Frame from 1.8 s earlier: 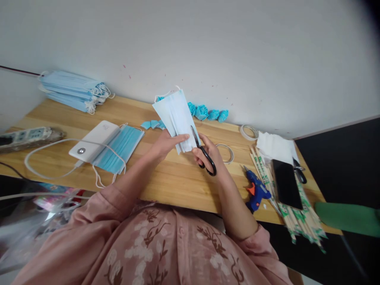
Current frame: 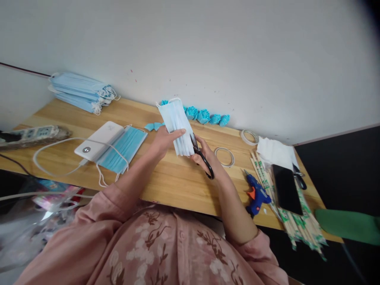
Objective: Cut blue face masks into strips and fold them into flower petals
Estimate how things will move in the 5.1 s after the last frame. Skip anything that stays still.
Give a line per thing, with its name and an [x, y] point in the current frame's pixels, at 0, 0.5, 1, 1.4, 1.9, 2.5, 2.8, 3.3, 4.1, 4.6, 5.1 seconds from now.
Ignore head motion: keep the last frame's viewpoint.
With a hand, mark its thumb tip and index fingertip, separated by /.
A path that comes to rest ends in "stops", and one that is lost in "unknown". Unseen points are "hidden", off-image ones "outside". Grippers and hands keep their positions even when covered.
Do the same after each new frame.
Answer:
light blue face mask: [177, 127] [169, 119] [182, 130] [181, 129] [181, 130] [181, 130] [181, 130] [181, 130] [179, 131] stops
left hand: [186, 130]/[182, 127] [178, 122]/[174, 120] [189, 135]/[186, 131] [190, 133]/[186, 131] [188, 133]/[185, 132] [188, 132]/[186, 131] [188, 132]/[185, 131] [188, 132]/[185, 131] [186, 127]/[182, 127] [184, 128]/[179, 128] [183, 127]/[178, 128]

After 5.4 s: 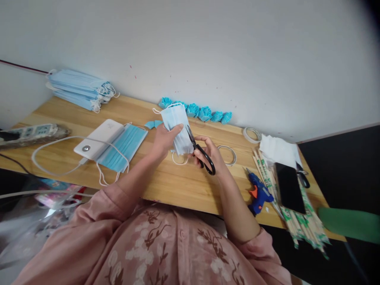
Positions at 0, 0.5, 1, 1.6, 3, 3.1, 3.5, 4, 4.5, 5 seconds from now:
light blue face mask: [178, 128] [183, 135] [185, 141] [184, 141] [184, 140] stops
left hand: [183, 125]/[179, 126] [190, 132]/[186, 132] [191, 133]/[187, 133] [193, 131]/[187, 133] [190, 129]/[185, 131] [190, 129]/[185, 131] [187, 125]/[181, 128] stops
right hand: [192, 151]/[194, 140] [194, 152]/[196, 145] [195, 152]/[195, 145] [198, 153]/[194, 145] [196, 153]/[196, 149] stops

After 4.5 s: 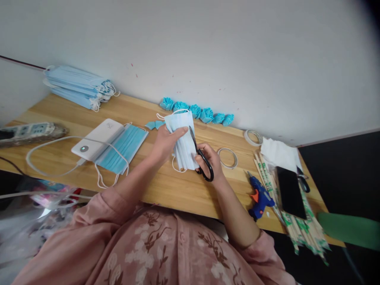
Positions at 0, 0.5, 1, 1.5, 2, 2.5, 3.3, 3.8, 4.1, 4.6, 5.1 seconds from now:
light blue face mask: [183, 141] [184, 141] [183, 140] [182, 140] [183, 142] [185, 144] [186, 144] [188, 148] stops
left hand: [188, 129]/[181, 130] [188, 128]/[182, 129] [187, 128]/[181, 129] [187, 127]/[180, 129] [189, 129]/[182, 132] [193, 131]/[186, 132] [193, 132]/[187, 133] [197, 136]/[191, 134] [196, 136]/[190, 136] [196, 135]/[191, 134] [194, 131]/[189, 131]
right hand: [195, 156]/[195, 151] [194, 156]/[195, 152] [193, 155]/[195, 151] [190, 157]/[194, 153] [194, 164]/[192, 153] [192, 160]/[196, 153] [189, 161]/[195, 152] [191, 155]/[198, 154] stops

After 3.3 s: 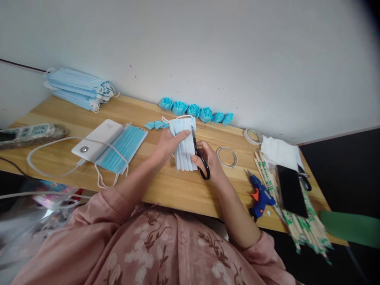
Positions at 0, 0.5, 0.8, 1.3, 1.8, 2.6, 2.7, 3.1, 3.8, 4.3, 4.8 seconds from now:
light blue face mask: [185, 143] [187, 147] [187, 147] [187, 147] [186, 146] [179, 144] [178, 144] [176, 140] [197, 145] [193, 130] [181, 131]
black-handled scissors: [199, 156] [202, 156] [201, 156] [202, 155] [200, 154] [198, 155] [199, 154] [207, 152] [230, 142] [222, 144] [216, 143]
left hand: [191, 131]/[186, 132] [195, 135]/[189, 133] [194, 135]/[188, 135] [195, 134]/[189, 133] [192, 130]/[187, 130] [189, 127]/[183, 128] [187, 127]/[180, 128] [181, 124]/[176, 124] [196, 154]/[195, 144] [170, 114]/[188, 119] [184, 132]/[184, 122]

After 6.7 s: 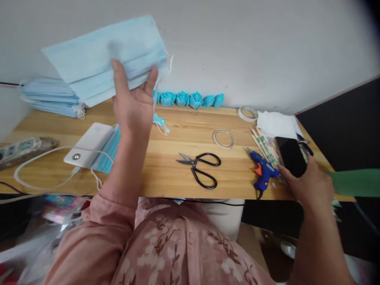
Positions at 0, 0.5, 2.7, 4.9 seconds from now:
light blue face mask: [110, 59] [141, 92] [143, 94] [141, 96]
left hand: [120, 71]/[115, 51] [141, 96]/[141, 88] [143, 96]/[145, 95] [149, 97]/[145, 98]
right hand: [279, 163]/[305, 157] [278, 160]/[307, 152] [286, 224]/[282, 202] unknown

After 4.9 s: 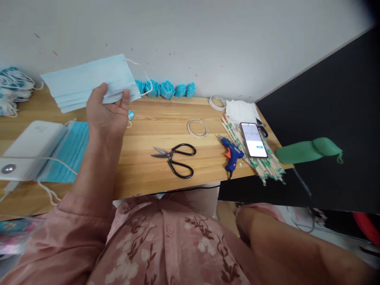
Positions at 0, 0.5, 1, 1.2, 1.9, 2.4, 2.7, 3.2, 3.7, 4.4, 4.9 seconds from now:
light blue face mask: [93, 83] [93, 82] [94, 83] [95, 85] [97, 87] [101, 86] [88, 70] [123, 100] [127, 101] [133, 105] [140, 101]
left hand: [104, 84]/[99, 86] [107, 85]/[101, 87] [110, 89]/[102, 87] [111, 89]/[103, 87] [113, 92]/[106, 89] [117, 93]/[110, 89] [110, 81]/[102, 77] [137, 109]/[128, 107] [142, 109]/[137, 107] [143, 112]/[139, 111] [140, 108]/[137, 109]

